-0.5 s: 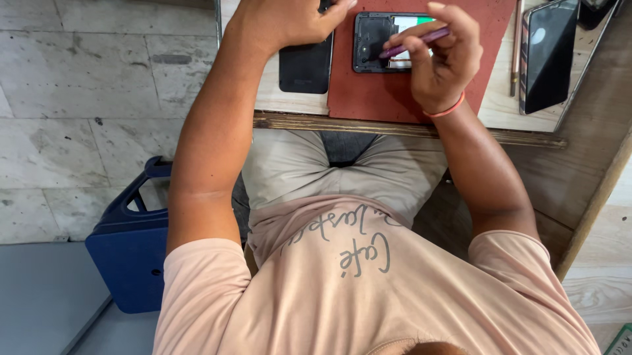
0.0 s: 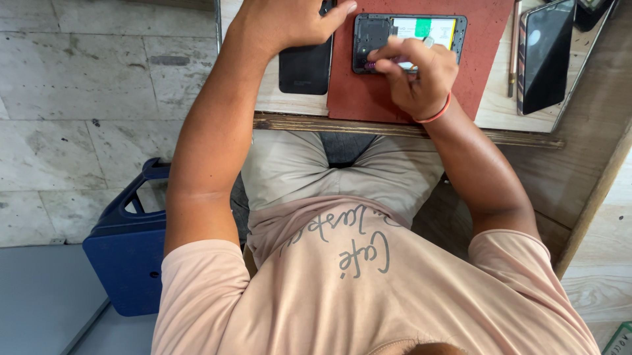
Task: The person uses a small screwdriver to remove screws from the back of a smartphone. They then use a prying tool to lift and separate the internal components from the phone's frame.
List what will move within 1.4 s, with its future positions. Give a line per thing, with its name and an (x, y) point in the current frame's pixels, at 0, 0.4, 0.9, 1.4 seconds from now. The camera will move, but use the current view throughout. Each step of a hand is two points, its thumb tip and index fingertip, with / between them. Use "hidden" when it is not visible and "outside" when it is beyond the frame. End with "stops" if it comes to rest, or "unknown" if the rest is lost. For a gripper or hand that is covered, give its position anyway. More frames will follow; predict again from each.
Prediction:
right hand: (378, 56)/(395, 38) (373, 69)/(377, 64) (371, 73)/(369, 67) (357, 80)/(372, 33)

